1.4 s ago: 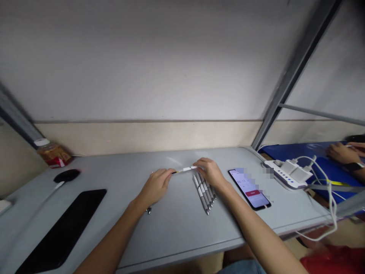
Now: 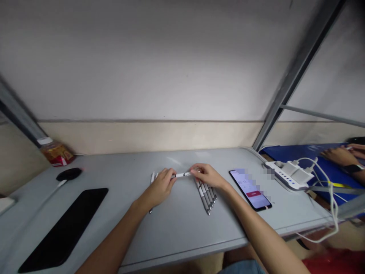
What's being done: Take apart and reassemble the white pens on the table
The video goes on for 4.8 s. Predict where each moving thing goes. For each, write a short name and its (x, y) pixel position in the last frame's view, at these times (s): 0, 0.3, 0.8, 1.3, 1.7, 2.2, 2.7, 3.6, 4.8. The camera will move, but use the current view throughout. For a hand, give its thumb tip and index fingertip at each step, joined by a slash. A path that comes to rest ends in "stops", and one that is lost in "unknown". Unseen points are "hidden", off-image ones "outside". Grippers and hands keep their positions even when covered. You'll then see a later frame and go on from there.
white pen with grey grip: (181, 175) (182, 176) (181, 177) (183, 174) (208, 167) (206, 168) (202, 170) (200, 198) (200, 199)
white pen with grey grip: hidden hidden hidden hidden (155, 193) (155, 193) (155, 193) (155, 192) (178, 184)
left hand: (176, 179)/(177, 179) (176, 179)/(177, 180) (175, 179)/(175, 184) (175, 177)/(177, 178) (166, 172)/(165, 170) (159, 176)/(157, 173) (159, 178)/(158, 174) (160, 178)/(157, 175) (185, 185)/(182, 179)
right hand: (192, 173)/(192, 176) (191, 177)/(190, 173) (190, 176)/(189, 178) (192, 172)/(190, 178) (208, 154)/(205, 150) (205, 155)/(203, 150) (200, 159)/(197, 153) (191, 188)/(189, 173) (186, 177)/(185, 181)

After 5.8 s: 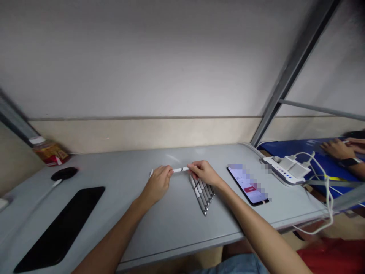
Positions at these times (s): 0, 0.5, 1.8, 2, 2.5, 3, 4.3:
right hand: (188, 167)/(187, 173) (188, 172)/(188, 169) (195, 166)/(192, 165) (192, 168)/(189, 166) (187, 170)/(186, 170) (189, 169)/(189, 174) (187, 172)/(187, 174)

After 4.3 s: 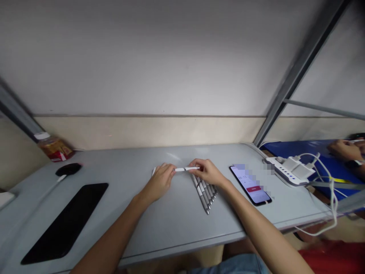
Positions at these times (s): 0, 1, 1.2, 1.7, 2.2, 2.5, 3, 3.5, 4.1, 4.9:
white pen with grey grip: (180, 170) (207, 165) (206, 165) (200, 168) (195, 195) (197, 196) stops
white pen with grey grip: (151, 186) (151, 186) (151, 186) (151, 186) (151, 186) (151, 186) (152, 186) (177, 174) (181, 168) (179, 168)
left hand: (175, 172)/(176, 176) (157, 170)/(153, 167) (156, 172)/(153, 170) (157, 173)/(156, 170) (157, 173)/(156, 170) (157, 173)/(156, 170) (158, 173)/(157, 170) (182, 174)/(180, 170) (176, 170)/(178, 171) (172, 169)/(173, 174)
right hand: (190, 171)/(190, 172) (206, 151)/(206, 147) (205, 151)/(204, 147) (198, 155)/(195, 151) (186, 173)/(187, 176) (186, 178)/(188, 175) (187, 184)/(188, 178) (187, 168)/(186, 165) (192, 160)/(194, 173) (190, 165)/(189, 169)

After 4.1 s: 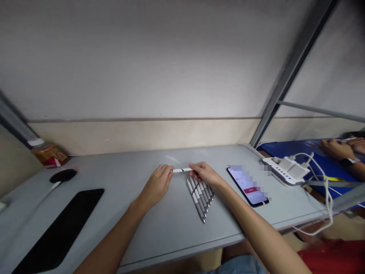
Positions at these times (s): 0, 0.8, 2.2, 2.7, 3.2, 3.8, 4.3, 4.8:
left hand: (173, 173)/(175, 174) (170, 172)/(171, 177) (170, 173)/(177, 170) (174, 176)/(175, 176) (174, 176)/(176, 178) (172, 174)/(175, 177) (172, 174)/(174, 177) (172, 174)/(170, 181)
right hand: (190, 163)/(192, 176) (187, 168)/(186, 172) (197, 167)/(191, 165) (189, 171)/(183, 169) (186, 173)/(183, 171) (188, 175)/(187, 170) (189, 170)/(189, 172) (187, 175)/(184, 168)

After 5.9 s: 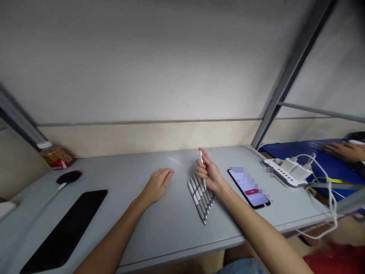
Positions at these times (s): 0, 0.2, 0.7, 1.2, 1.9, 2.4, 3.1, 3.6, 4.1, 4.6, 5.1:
white pen with grey grip: (203, 170) (203, 169) (201, 171) (190, 199) (195, 207) (194, 207) hidden hidden hidden hidden hidden
bunch of white pens: (201, 196) (201, 196) (201, 196) (201, 196) (201, 196) (201, 196) (197, 195) (194, 189) (195, 186) (198, 185) (190, 168)
left hand: (172, 174)/(174, 177) (172, 174)/(173, 178) (172, 175)/(172, 177) (172, 175)/(173, 178) (172, 174)/(173, 177) (172, 174)/(172, 177) (171, 174)/(172, 177) (172, 174)/(172, 177) (172, 174)/(173, 177) (172, 175)/(173, 178) (179, 182)/(179, 171)
right hand: (203, 155)/(201, 152) (203, 155)/(201, 151) (199, 157)/(196, 153) (180, 187)/(181, 181) (182, 196)/(180, 178) (187, 188)/(191, 164) (187, 204)/(183, 175) (188, 200)/(183, 175) (191, 197)/(184, 174) (193, 192)/(188, 187) (182, 164)/(185, 159)

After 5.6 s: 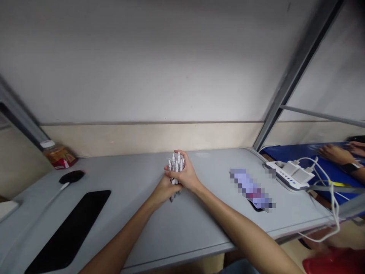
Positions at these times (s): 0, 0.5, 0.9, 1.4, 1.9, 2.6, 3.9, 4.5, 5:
bunch of white pens: (176, 174) (178, 176) (178, 175) (177, 176) (177, 173) (178, 180) (168, 190) stops
left hand: (183, 186)/(185, 172) (185, 187)/(185, 170) (186, 184)/(185, 173) (184, 186)/(185, 179) (182, 182)/(183, 178) (186, 185)/(185, 179) (175, 179)/(171, 170) (172, 178)/(172, 168) (173, 178)/(174, 171)
right hand: (168, 174)/(175, 154) (169, 179)/(172, 168) (169, 180)/(171, 173) (168, 183)/(174, 173) (170, 173)/(178, 155) (180, 168)/(181, 167) (181, 178)/(177, 171) (180, 181)/(172, 181) (179, 181)/(172, 178)

